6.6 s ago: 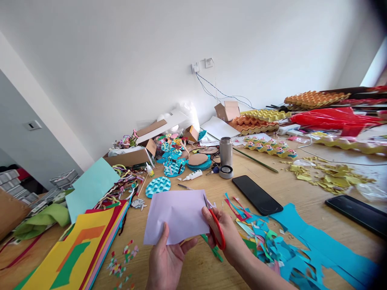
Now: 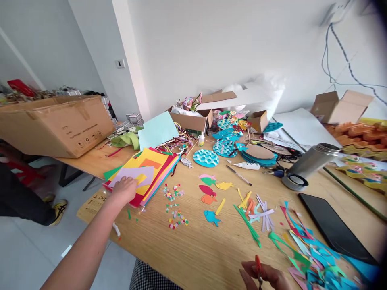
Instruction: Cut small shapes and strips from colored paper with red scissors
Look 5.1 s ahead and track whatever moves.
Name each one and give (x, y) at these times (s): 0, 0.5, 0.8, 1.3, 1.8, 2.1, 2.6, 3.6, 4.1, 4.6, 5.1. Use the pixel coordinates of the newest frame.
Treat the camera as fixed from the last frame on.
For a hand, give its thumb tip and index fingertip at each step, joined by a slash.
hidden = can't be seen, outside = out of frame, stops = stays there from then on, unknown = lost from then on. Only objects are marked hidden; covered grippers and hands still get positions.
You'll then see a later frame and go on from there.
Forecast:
red scissors: hidden hidden hidden (301, 287) (304, 289) outside outside (193, 209) (244, 257) outside (220, 238)
narrow yellow paper strip: (220, 206) (220, 206) (220, 206) hidden hidden hidden hidden (178, 222) (212, 226) (237, 259) (188, 200)

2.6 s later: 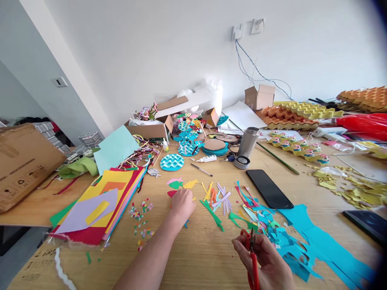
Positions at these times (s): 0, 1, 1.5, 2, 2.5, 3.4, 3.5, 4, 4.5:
red scissors: (253, 259) (153, 223) (201, 250) outside (183, 241) (173, 229) stops
narrow yellow paper strip: hidden (146, 242) (176, 232) (201, 255) (151, 214) (158, 219) (159, 219) (161, 221) (161, 223)
left hand: (189, 201)/(192, 201) (148, 233)/(149, 236) (178, 224)/(178, 230) (204, 257)/(205, 265) (151, 210)/(151, 210) (160, 207)/(161, 211) (161, 208)/(162, 212) (163, 209)/(164, 215) (163, 210)/(165, 216)
right hand: (234, 244)/(245, 246) (136, 228)/(149, 218) (184, 242)/(194, 248) (200, 277)/outside (172, 236)/(182, 234) (162, 218)/(166, 232) (161, 219)/(166, 233) stops

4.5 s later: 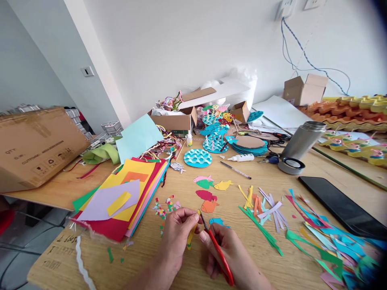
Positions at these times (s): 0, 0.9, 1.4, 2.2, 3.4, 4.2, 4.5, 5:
narrow yellow paper strip: (193, 229) (192, 231) (192, 232) (192, 231) (194, 216) stops
left hand: (200, 214)/(201, 222) (201, 215)/(202, 224) (201, 214)/(203, 225) (201, 215)/(203, 225) (196, 216)/(196, 212) stops
right hand: (199, 229)/(205, 243) (196, 231)/(206, 243) (195, 233)/(209, 244) (196, 232)/(211, 244) (198, 232)/(208, 252) (196, 237)/(209, 255) stops

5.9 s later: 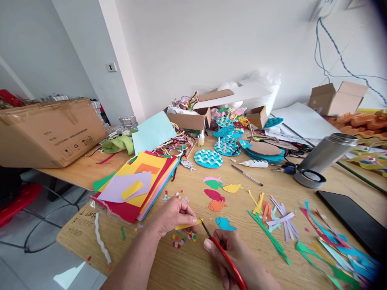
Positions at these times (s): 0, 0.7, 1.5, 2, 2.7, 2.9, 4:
narrow yellow paper strip: (188, 225) (187, 227) (197, 224) (198, 223) (198, 223) (198, 223) (202, 213)
left hand: (200, 221)/(198, 225) (200, 224)/(197, 229) (198, 224)/(197, 227) (199, 223)/(197, 227) (198, 223)/(196, 227) (199, 221)/(197, 224) (203, 212)/(201, 215)
right hand: (199, 238)/(213, 252) (198, 243)/(213, 255) (199, 243)/(212, 255) (200, 240)/(212, 255) (199, 242)/(213, 255) (200, 239)/(213, 254) (203, 232)/(211, 250)

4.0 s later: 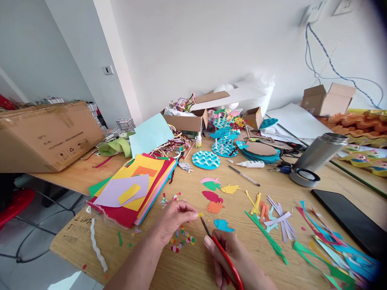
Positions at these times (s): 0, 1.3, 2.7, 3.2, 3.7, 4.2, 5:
narrow yellow paper strip: (200, 215) (197, 230) (197, 230) (195, 233) (199, 217) stops
left hand: (201, 215)/(199, 217) (203, 222)/(201, 222) (203, 223)/(201, 224) (203, 223)/(201, 223) (201, 217)/(200, 218) stops

